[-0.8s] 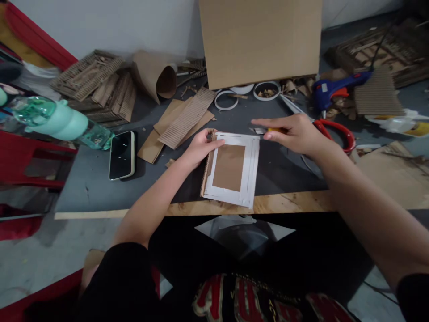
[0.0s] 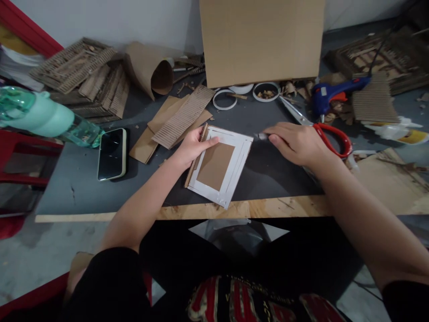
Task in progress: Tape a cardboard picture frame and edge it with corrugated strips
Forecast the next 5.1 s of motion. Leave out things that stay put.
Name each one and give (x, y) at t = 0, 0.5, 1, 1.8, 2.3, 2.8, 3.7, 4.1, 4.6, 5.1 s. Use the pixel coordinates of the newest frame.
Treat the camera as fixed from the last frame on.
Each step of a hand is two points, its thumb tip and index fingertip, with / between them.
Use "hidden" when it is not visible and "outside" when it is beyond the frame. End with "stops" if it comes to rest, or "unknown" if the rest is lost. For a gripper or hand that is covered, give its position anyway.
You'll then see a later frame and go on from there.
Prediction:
yellow utility knife: (273, 137) (279, 144) (279, 142) (279, 142) (278, 142) (284, 133) (274, 140) (274, 140) (283, 138) (271, 152)
left hand: (225, 138)/(217, 133) (229, 144)/(217, 137) (230, 144)/(218, 135) (230, 144)/(218, 135) (230, 145)/(218, 136) (228, 144)/(217, 134) (227, 142)/(217, 134) (228, 141)/(216, 134) (231, 146)/(220, 136) (233, 148)/(221, 139)
right hand: (268, 136)/(259, 136) (258, 151)/(260, 142) (257, 148)/(260, 142) (256, 148)/(261, 143) (256, 150)/(260, 141) (266, 141)/(267, 134) (252, 143)/(260, 141) (252, 144)/(261, 143) (260, 140)/(261, 133) (265, 148)/(254, 151)

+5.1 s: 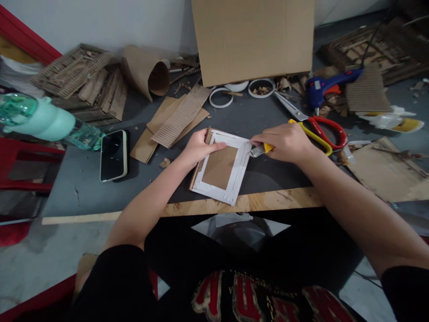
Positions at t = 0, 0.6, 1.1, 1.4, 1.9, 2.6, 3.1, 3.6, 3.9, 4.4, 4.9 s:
cardboard picture frame with white tape: (221, 167) (223, 166) (227, 163) (227, 169) (225, 167) (242, 165) (241, 161) (243, 159) (243, 161) stops
yellow utility knife: (268, 147) (267, 144) (279, 135) (278, 144) (275, 147) (263, 147) (260, 139) (259, 133) (259, 133) (259, 134) (263, 134)
left hand: (230, 145)/(219, 137) (231, 143)/(219, 136) (230, 138)/(219, 132) (232, 142)/(221, 135) (221, 147)/(221, 132) (233, 148)/(223, 133) (233, 142)/(223, 133) (233, 141)/(223, 133) (233, 142)/(224, 133) (235, 142)/(226, 135) (237, 144)/(227, 136)
right hand: (262, 143)/(251, 147) (259, 144)/(253, 142) (264, 133)/(253, 125) (261, 135)/(253, 141) (259, 143)/(258, 146) (255, 148)/(239, 135) (243, 138)/(247, 129) (248, 135)/(245, 130) (248, 137)/(244, 134) (248, 135)/(245, 132) (249, 135)/(244, 129)

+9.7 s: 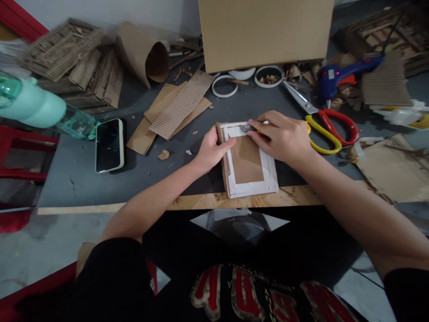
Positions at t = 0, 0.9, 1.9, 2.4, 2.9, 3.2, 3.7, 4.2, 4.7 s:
cardboard picture frame with white tape: (247, 159) (248, 158) (252, 162) (252, 160) (248, 159) (242, 164) (240, 165) stops
yellow utility knife: (265, 130) (263, 129) (270, 130) (293, 116) (337, 89) (277, 130) (272, 132) (269, 135) (269, 135)
white tape backing strip: hidden hidden hidden (282, 98) (326, 67) (287, 96) stops
left hand: (239, 138)/(231, 128) (242, 137)/(229, 128) (246, 144)/(236, 132) (243, 142)/(235, 130) (241, 142)/(232, 129) (237, 139)/(230, 131) (222, 126)/(219, 123) (221, 129)/(222, 133) (217, 129)/(219, 132)
right hand: (250, 131)/(245, 123) (249, 129)/(248, 109) (255, 129)/(249, 121) (275, 107)/(271, 110) (309, 81)/(291, 71) (255, 126)/(255, 122) (249, 129)/(259, 135) (253, 136)/(260, 137) (254, 135)/(259, 137)

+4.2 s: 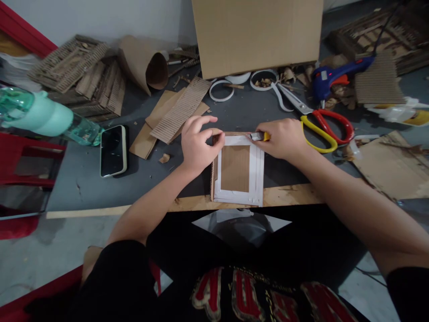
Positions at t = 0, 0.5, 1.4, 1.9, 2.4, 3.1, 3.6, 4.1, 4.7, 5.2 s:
left hand: (218, 132)/(219, 136) (215, 132)/(217, 135) (213, 132)/(215, 136) (209, 131)/(211, 133) (208, 125)/(208, 121) (217, 144)/(214, 130) (212, 139)/(218, 125) (214, 123)/(216, 120) (214, 127)/(218, 126) (216, 124)/(216, 137)
right hand: (250, 138)/(257, 139) (251, 137)/(257, 138) (250, 139)/(255, 140) (248, 133)/(255, 138) (248, 130)/(255, 140) (248, 129)/(257, 140) (250, 128)/(259, 138) (251, 130)/(258, 138) stops

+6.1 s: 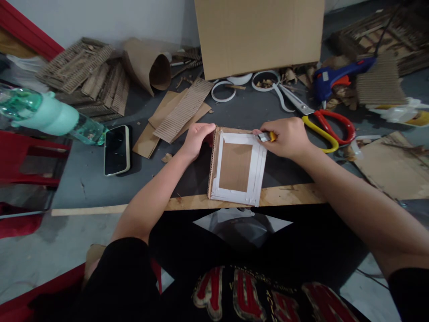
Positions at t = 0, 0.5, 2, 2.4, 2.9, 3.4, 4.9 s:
cardboard picture frame with white tape: (236, 166) (235, 170) (232, 156) (202, 146) (208, 163) (214, 162) (216, 159)
yellow utility knife: (271, 136) (268, 139) (277, 130) (277, 123) (263, 135) (258, 137) (264, 137)
left hand: (220, 122)/(213, 139) (221, 135)/(220, 139) (225, 127)/(225, 125) (199, 118)/(195, 125) (224, 145)/(221, 125) (226, 160)/(226, 127) (229, 157)/(226, 137)
right hand: (252, 132)/(261, 140) (251, 136)/(263, 143) (254, 128)/(262, 132) (254, 121)/(258, 108) (246, 141)/(251, 126) (252, 138)/(246, 137) (254, 130)/(260, 137)

